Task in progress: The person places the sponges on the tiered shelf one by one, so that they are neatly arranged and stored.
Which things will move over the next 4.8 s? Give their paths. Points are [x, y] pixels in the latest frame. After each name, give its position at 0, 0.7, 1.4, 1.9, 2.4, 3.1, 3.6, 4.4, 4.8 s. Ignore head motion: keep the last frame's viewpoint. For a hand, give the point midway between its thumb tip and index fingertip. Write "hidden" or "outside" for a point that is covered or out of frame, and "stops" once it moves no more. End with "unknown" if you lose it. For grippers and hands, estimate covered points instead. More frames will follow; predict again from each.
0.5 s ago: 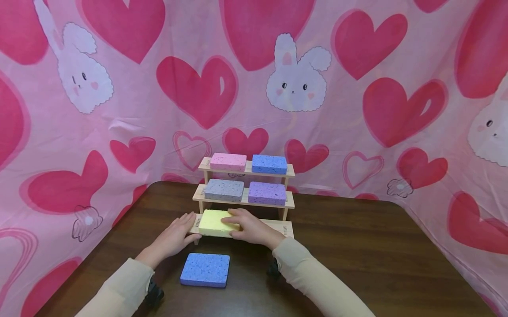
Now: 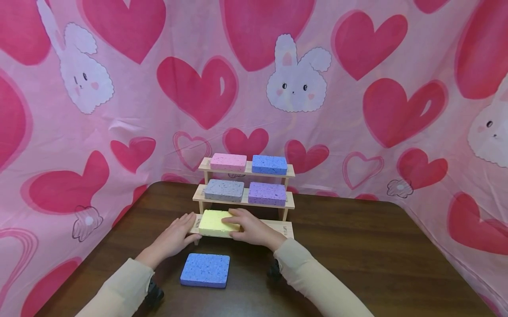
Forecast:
blue sponge: [206, 269] [206, 269] [206, 269] [206, 269] [206, 269] [205, 270] [210, 271] [225, 264] [236, 252]
right hand: [224, 230] [228, 234] [220, 256] [215, 272] [212, 282] [214, 282] [219, 280] [237, 272] [247, 261]

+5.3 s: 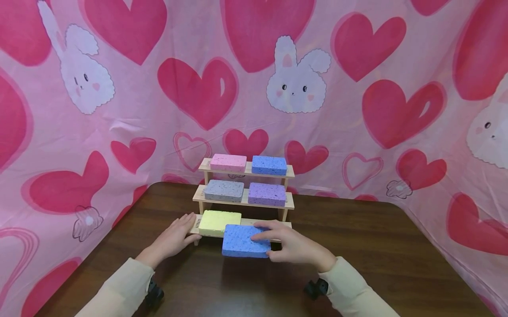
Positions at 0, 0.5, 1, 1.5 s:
blue sponge: [247, 240] [258, 230] [266, 227] [266, 230]
right hand: [258, 250] [269, 239] [275, 236] [275, 238]

